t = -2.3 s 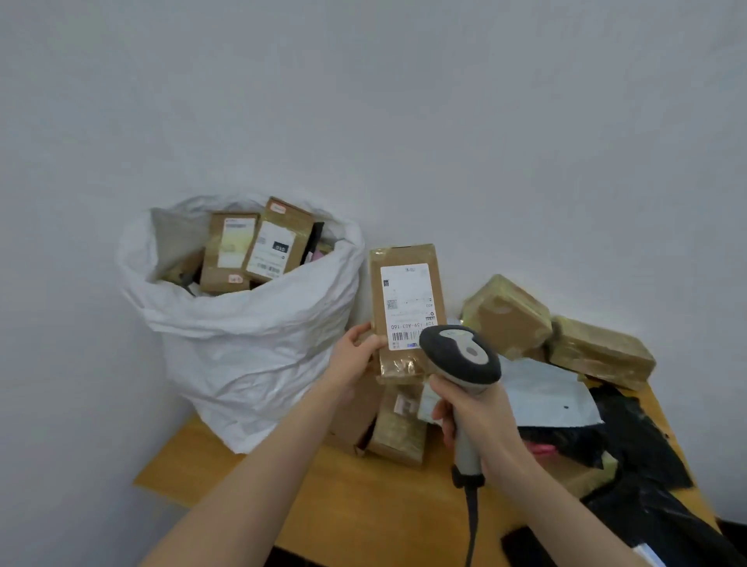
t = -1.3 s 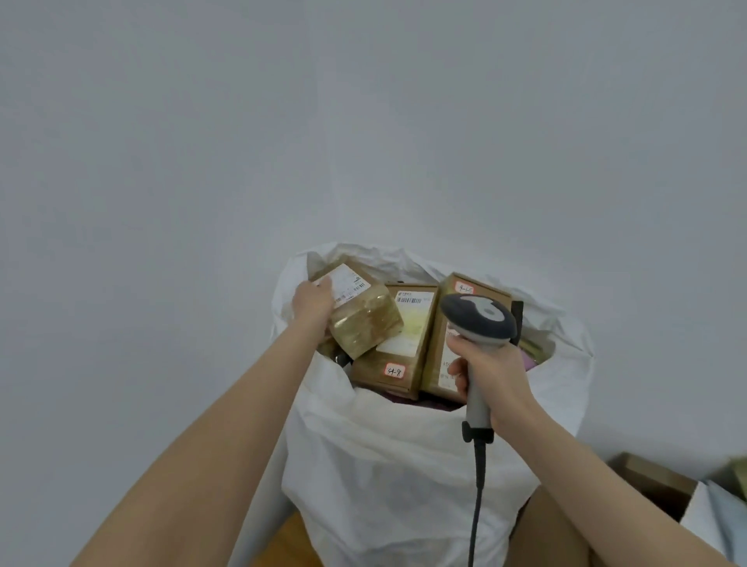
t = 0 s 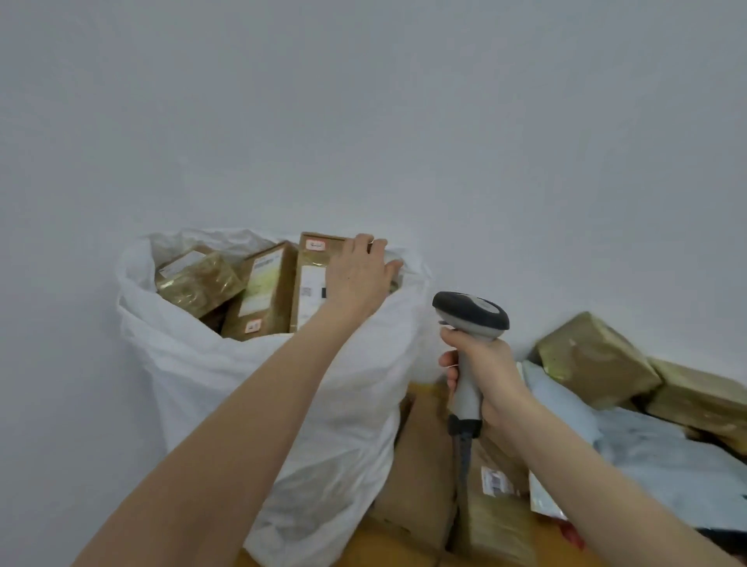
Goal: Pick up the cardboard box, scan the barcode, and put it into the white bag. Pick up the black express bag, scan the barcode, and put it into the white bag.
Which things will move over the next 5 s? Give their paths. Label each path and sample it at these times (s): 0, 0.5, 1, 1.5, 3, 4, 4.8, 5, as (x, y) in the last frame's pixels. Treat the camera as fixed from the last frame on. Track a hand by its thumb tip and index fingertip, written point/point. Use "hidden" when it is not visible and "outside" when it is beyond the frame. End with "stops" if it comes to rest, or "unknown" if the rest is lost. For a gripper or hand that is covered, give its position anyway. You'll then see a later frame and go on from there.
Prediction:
handheld barcode scanner: (469, 327) outside outside outside outside (731, 459) (390, 280) (395, 277)
black express bag with blue-topped label: hidden hidden outside outside outside (637, 364) (309, 281) (312, 271)
left hand: (393, 256)/(379, 243) (739, 506)/(695, 467) outside outside (706, 540)/(672, 522) (450, 336)/(439, 333) (267, 295)/(231, 269) (328, 301)/(314, 233)
right hand: (438, 333)/(440, 341) outside outside outside outside (667, 470)/(687, 504) (363, 287)/(366, 299) (367, 285)/(370, 297)

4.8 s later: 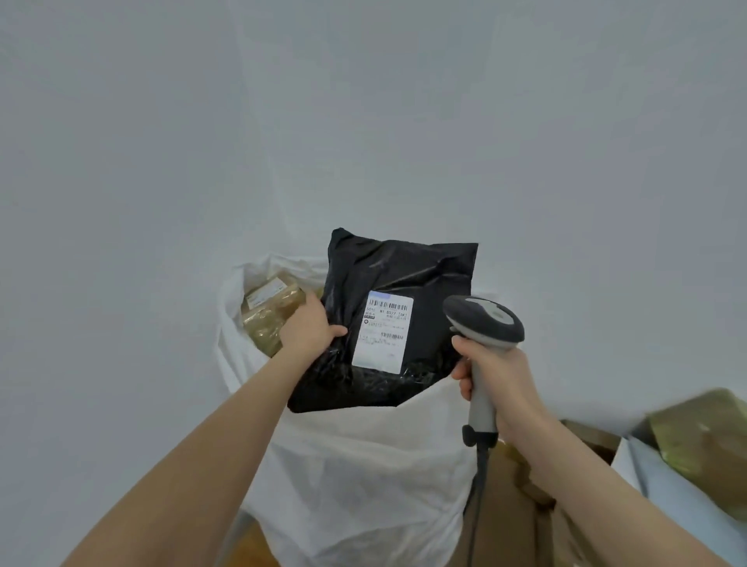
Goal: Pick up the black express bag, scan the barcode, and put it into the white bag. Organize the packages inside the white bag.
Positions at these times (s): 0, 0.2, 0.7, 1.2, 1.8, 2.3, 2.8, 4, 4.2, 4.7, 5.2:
handheld barcode scanner: (483, 334) (488, 330) (526, 336) (548, 352) (562, 275) (468, 238) (430, 255) (487, 259) (495, 291) (447, 233) (441, 266)
black express bag with blue-topped label: (391, 323) (397, 316) (382, 327) (394, 327) (409, 292) (373, 332) (363, 343) (325, 336) stops
large white woven bag: (362, 450) (362, 450) (362, 450) (384, 463) (393, 408) (393, 408) (393, 408) (401, 407) (407, 418) (349, 404) (304, 452)
left hand: (345, 330)/(313, 300) (406, 343)/(397, 271) (386, 393)/(398, 325) (423, 410)/(405, 390) (409, 301)/(396, 303) (416, 301)/(417, 296) (403, 292)/(398, 306) (334, 221)/(333, 214) (375, 246)/(368, 212) (293, 230)/(283, 208) (215, 279)/(203, 297)
right hand: (451, 338)/(454, 352) (455, 336)/(458, 349) (495, 339)/(499, 349) (514, 352)/(524, 363) (528, 286)/(534, 295) (448, 249)/(459, 253) (413, 269)/(425, 273) (469, 274)/(484, 275) (473, 303)/(485, 306) (436, 260)/(443, 257) (422, 284)/(438, 288)

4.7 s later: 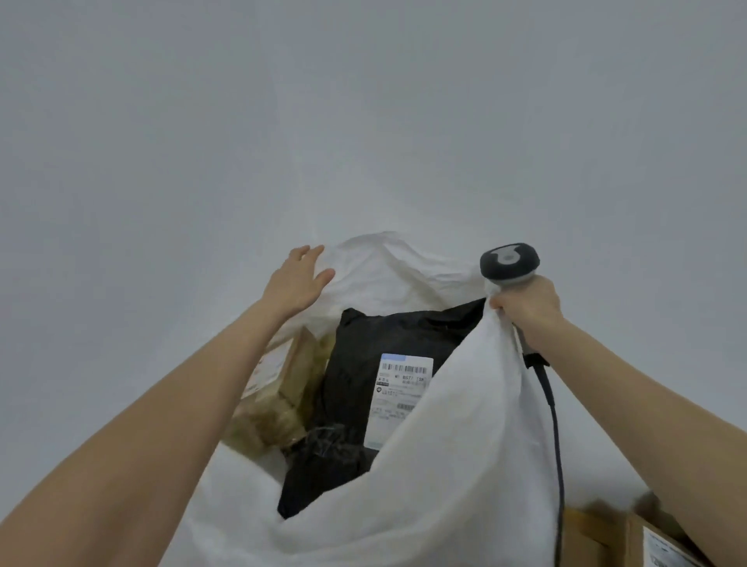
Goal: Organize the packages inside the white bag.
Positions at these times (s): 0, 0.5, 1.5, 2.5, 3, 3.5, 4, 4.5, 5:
handheld barcode scanner: (510, 270) (508, 312) (480, 317) (485, 265) (508, 198) (500, 272) (530, 349) (545, 278) (535, 381)
taped cardboard box with white label: (273, 392) (273, 392) (273, 392) (273, 392) (273, 392) (273, 392) (282, 381) (300, 377) (300, 377)
black express bag with blue-topped label: (373, 392) (373, 392) (373, 392) (373, 392) (373, 392) (373, 392) (373, 392) (443, 410) (437, 401)
large white woven bag: (403, 491) (377, 543) (396, 550) (393, 462) (388, 400) (395, 471) (396, 504) (400, 521) (400, 521)
left hand: (330, 269)/(318, 244) (245, 323)/(232, 341) (241, 345)/(221, 351) (243, 252)/(239, 266) (232, 200)/(235, 216) (278, 263)/(251, 229) (302, 392)/(295, 359) (454, 454)/(445, 389) (418, 460)/(407, 398)
right hand: (496, 301)/(506, 298) (486, 335)/(504, 338) (463, 353)/(476, 342) (472, 301)/(479, 291) (491, 239)/(494, 231) (488, 310)/(495, 298) (526, 389)/(536, 384) (520, 311)/(525, 300) (520, 416)/(527, 407)

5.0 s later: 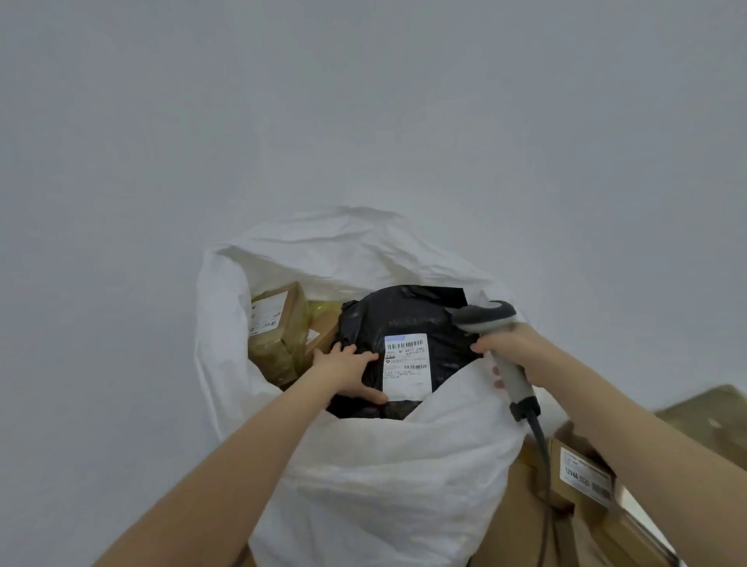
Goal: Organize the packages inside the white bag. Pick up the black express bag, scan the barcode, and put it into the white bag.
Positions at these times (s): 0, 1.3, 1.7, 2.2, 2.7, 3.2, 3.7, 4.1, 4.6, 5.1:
handheld barcode scanner: (487, 323) (384, 291) (397, 293) (439, 349) (505, 347) (600, 406) outside outside hidden hidden
black express bag with blue-topped label: (403, 348) (381, 360) (381, 360) (392, 357) (394, 353) (388, 356) stops
left hand: (386, 399)/(374, 350) (299, 278)/(296, 275) (317, 295)/(293, 270) (370, 393)/(345, 335) (397, 391)/(365, 335) (496, 388)/(465, 335) (698, 500)/(655, 420) outside outside outside
right hand: (474, 352)/(479, 345) (374, 309)/(380, 302) (390, 320)/(395, 311) (431, 387)/(432, 370) (481, 371)/(487, 369) (560, 416)/(574, 426) outside outside outside outside

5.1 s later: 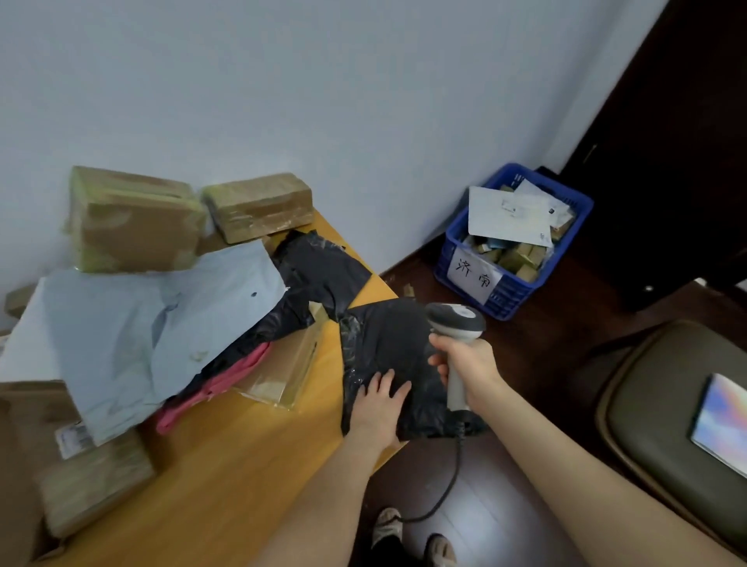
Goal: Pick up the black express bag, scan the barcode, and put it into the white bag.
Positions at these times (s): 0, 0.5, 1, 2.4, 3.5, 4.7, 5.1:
handheld barcode scanner: (455, 329) (470, 293) (497, 250) (24, 250) outside outside outside
black express bag with two white labels: (403, 368) (407, 306) (384, 233) outside (12, 363) (11, 348) outside
left hand: (399, 443)/(405, 379) (384, 313)/(385, 306) (308, 269)/(325, 261) outside outside outside outside
right hand: (428, 339)/(431, 344) (442, 305)/(445, 313) (465, 262)/(469, 255) (26, 311)/(25, 303) outside outside outside

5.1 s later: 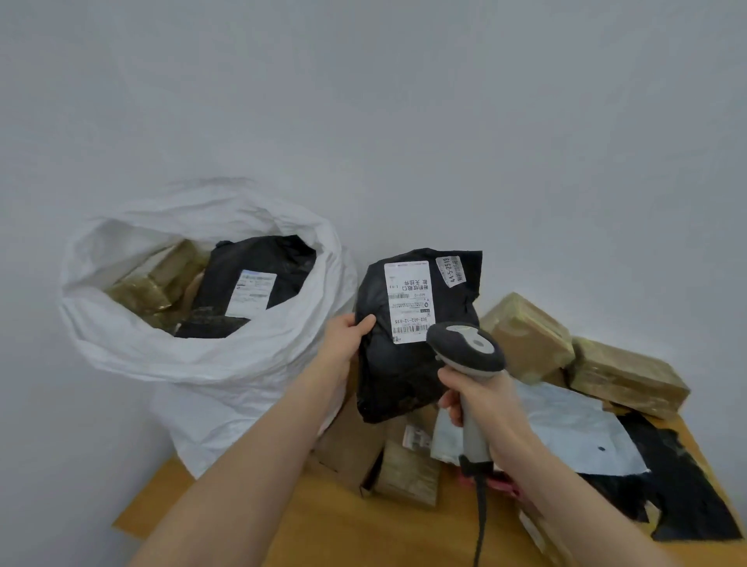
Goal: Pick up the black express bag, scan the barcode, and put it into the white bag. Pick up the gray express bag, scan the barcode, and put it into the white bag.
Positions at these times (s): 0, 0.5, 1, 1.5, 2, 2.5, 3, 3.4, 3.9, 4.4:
handheld barcode scanner: (467, 361) (307, 239) (316, 266) (424, 323) (588, 387) (593, 341) (540, 316) (549, 326) (560, 326) (479, 312)
black express bag with two white labels: (411, 327) (244, 229) (240, 284) (231, 282) stops
gray express bag: (554, 430) (554, 430) (554, 430) (554, 430) (501, 424) (502, 321) (434, 300) (444, 334) (452, 350) (439, 376)
left hand: (371, 317)/(375, 320) (170, 216)/(173, 221) (250, 300)/(236, 277) (376, 262)/(376, 242) (538, 478)/(532, 422) (461, 304)/(464, 308) (385, 282)/(394, 291) (391, 325)/(386, 280) (384, 319)/(382, 312) (395, 302)/(394, 306)
right hand: (439, 375)/(442, 389) (284, 251)/(287, 256) (297, 278)/(299, 281) (401, 327)/(402, 332) (557, 389)/(557, 394) (558, 338)/(558, 343) (504, 316)/(512, 318) (511, 337)/(522, 336) (522, 340)/(532, 336) (453, 340)/(461, 337)

